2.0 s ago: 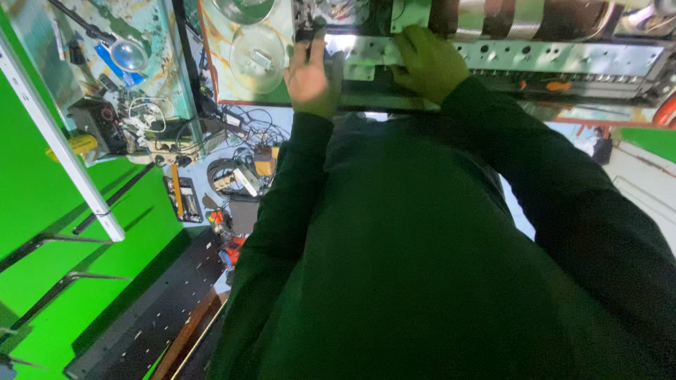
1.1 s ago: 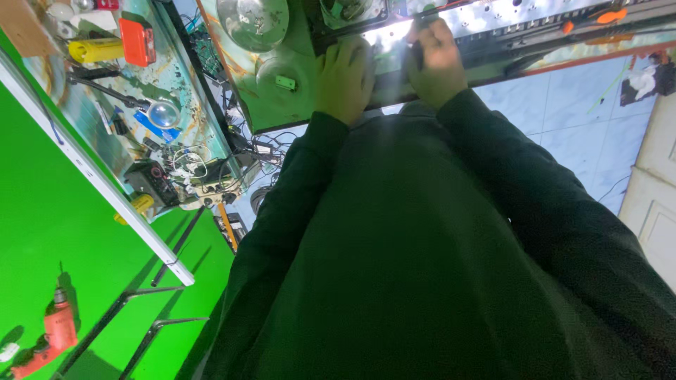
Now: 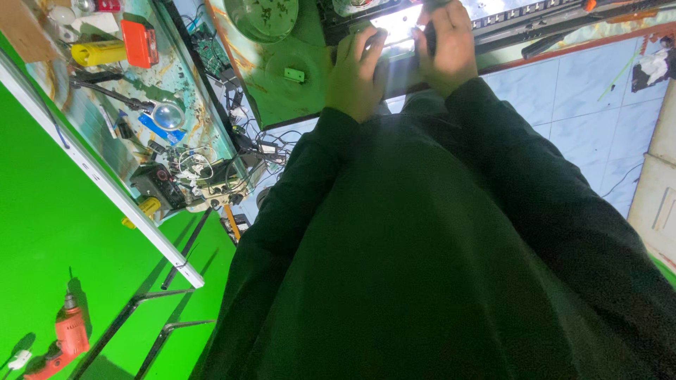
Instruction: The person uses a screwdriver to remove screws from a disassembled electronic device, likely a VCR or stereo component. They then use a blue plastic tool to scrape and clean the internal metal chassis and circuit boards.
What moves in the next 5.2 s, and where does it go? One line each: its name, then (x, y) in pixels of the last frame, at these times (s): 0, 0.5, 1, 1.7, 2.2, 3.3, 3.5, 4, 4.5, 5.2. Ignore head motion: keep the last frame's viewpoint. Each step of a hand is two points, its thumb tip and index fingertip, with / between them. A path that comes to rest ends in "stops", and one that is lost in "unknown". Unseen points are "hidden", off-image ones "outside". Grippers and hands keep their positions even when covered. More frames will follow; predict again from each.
narrow green circuit board strip: (397, 49) (398, 49) (394, 53) (381, 41) (382, 37) (375, 44) (380, 42) hidden hidden (360, 68)
left hand: (385, 59)/(383, 28) (383, 57)/(384, 25) (371, 64)/(373, 43) (353, 46)/(356, 32) (364, 50)/(358, 36) (364, 48)/(356, 39) (365, 46)/(359, 36) (446, 61)/(444, 50) outside outside
right hand: (420, 32)/(432, 22) (422, 37)/(432, 19) (414, 61)/(411, 36) (409, 29)/(416, 30) (405, 27)/(416, 28) (397, 50)/(398, 50) (401, 67)/(404, 75) (473, 58)/(466, 62) outside outside

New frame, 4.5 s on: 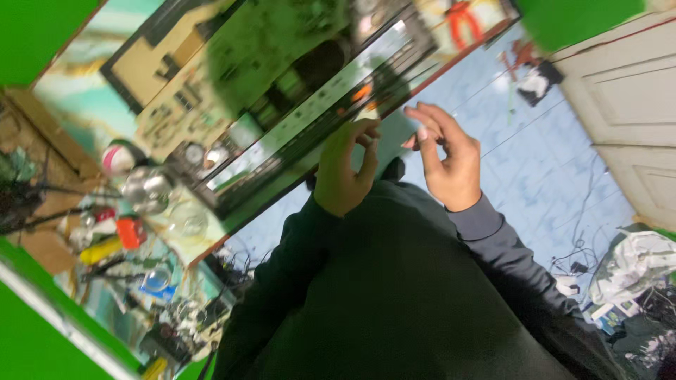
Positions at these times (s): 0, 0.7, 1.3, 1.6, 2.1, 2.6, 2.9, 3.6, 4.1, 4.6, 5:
blue plastic brush: hidden outside outside outside outside outside (391, 116) (299, 188) (255, 191) (258, 188) (249, 183)
narrow green circuit board strip: hidden (241, 208) (241, 208) (241, 208) (241, 208) (241, 208) (241, 208) (241, 208) (241, 208) (221, 187) (218, 187)
left hand: (375, 143)/(374, 127) (442, 45)/(439, 37) outside outside outside (385, 4)/outside (355, 137)/(321, 118) (285, 212)/(259, 205) (233, 217)/(225, 209) (219, 197)/(217, 194) (214, 198)/(215, 193)
right hand: (422, 127)/(417, 114) (500, 30)/(493, 28) outside outside outside outside/(402, 10) (379, 129)/(366, 112) (296, 203)/(279, 185) (259, 199)/(241, 182) (262, 198)/(250, 188) (248, 190)/(241, 189)

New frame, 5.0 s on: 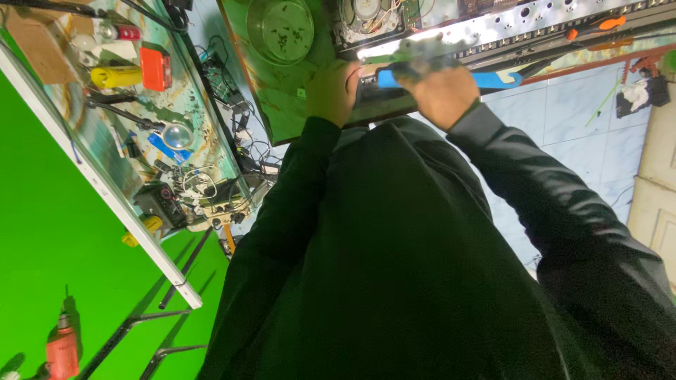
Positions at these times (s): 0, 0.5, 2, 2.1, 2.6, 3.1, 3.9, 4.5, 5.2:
blue plastic brush: (448, 79) (442, 85) (427, 88) (423, 96) (445, 85) (454, 94) (429, 89) (447, 78) (453, 78)
right hand: (412, 82)/(398, 76) (410, 88)/(395, 73) (401, 90)/(387, 75) (396, 96)/(381, 85) (404, 94)/(399, 73) (418, 97)/(415, 81) (400, 87)/(396, 77) (409, 83)/(421, 81) (419, 93)/(439, 90)

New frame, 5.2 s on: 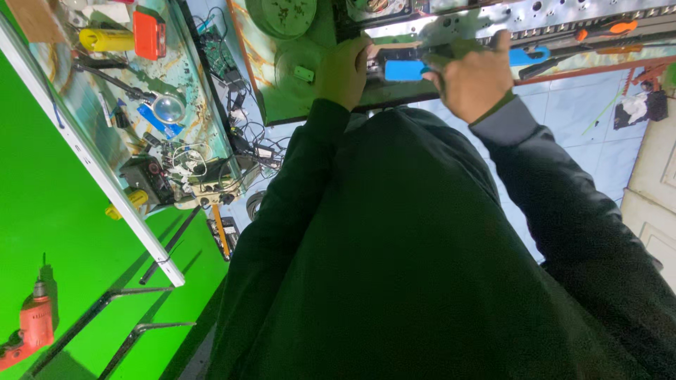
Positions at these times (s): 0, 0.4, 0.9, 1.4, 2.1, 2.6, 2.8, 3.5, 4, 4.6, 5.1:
blue plastic brush: (465, 64) (443, 68) (466, 60) (435, 69) (450, 60) (448, 61) (459, 57) (466, 64) (459, 62) (464, 61) (504, 44)
narrow green circuit board strip: (393, 46) (388, 47) (384, 49) (379, 56) (387, 57) stops
left hand: (365, 47)/(369, 40) (364, 52)/(368, 45) (361, 52)/(367, 40) (358, 57)/(367, 46) (367, 81)/(371, 53) (371, 91)/(364, 59) (372, 87)/(363, 57) (377, 90)/(365, 57) (372, 84)/(365, 56) (372, 85)/(367, 56) (384, 80)/(375, 55)
right hand: (428, 78)/(448, 77) (425, 81)/(426, 78) (433, 69)/(441, 81) (419, 76)/(407, 61) (434, 68)/(427, 65) (430, 67)/(425, 63) (438, 71)/(445, 79) (441, 74)/(450, 79) (443, 74)/(435, 58) (451, 75)/(442, 61) (482, 57)/(474, 50)

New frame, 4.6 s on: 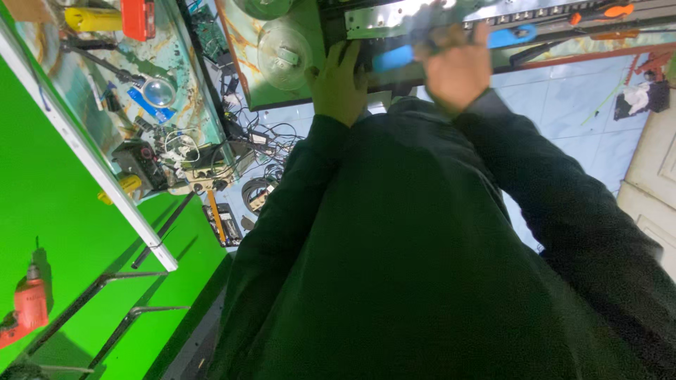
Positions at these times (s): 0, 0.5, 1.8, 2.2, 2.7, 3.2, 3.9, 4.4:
blue plastic brush: (454, 46) (497, 27) (524, 16) (522, 12) (519, 29) (527, 33) (563, 7) outside
orange and black screwdriver: (603, 14) (603, 14) (603, 14) (603, 14) (603, 14) (603, 14) (603, 14) (629, 20)
left hand: (362, 70)/(356, 40) (373, 66)/(364, 38) (394, 60)/(385, 32) (396, 58)/(390, 29) (398, 56)/(391, 25) (422, 45)/(417, 27) (446, 30)/(442, 19) (543, 44)/(540, 37)
right hand: (442, 60)/(433, 46) (472, 41)/(464, 33) (476, 37)/(471, 23) (487, 40)/(482, 24) (474, 57)/(475, 33) (483, 47)/(482, 36) (542, 28)/(544, 10) (609, 28)/(610, 21)

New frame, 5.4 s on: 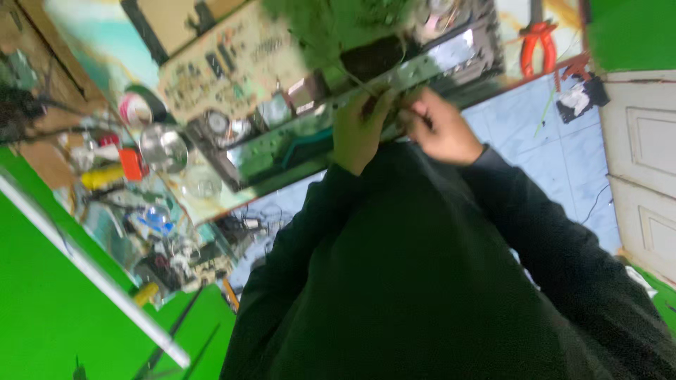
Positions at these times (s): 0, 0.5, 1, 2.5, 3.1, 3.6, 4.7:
orange and black screwdriver: (407, 106) (438, 71) (483, 37) (467, 33) (475, 42) stops
left hand: (390, 94)/(389, 86) (439, 49)/(435, 32) (484, 35)/(481, 24) (471, 16)/(463, 20) (478, 9)/(468, 20) outside (268, 176)/(270, 178)
right hand: (409, 117)/(412, 111) (446, 85)/(448, 66) (498, 45)/(495, 33) (459, 33)/(461, 37) (480, 9)/(481, 11) outside (312, 142)/(308, 139)

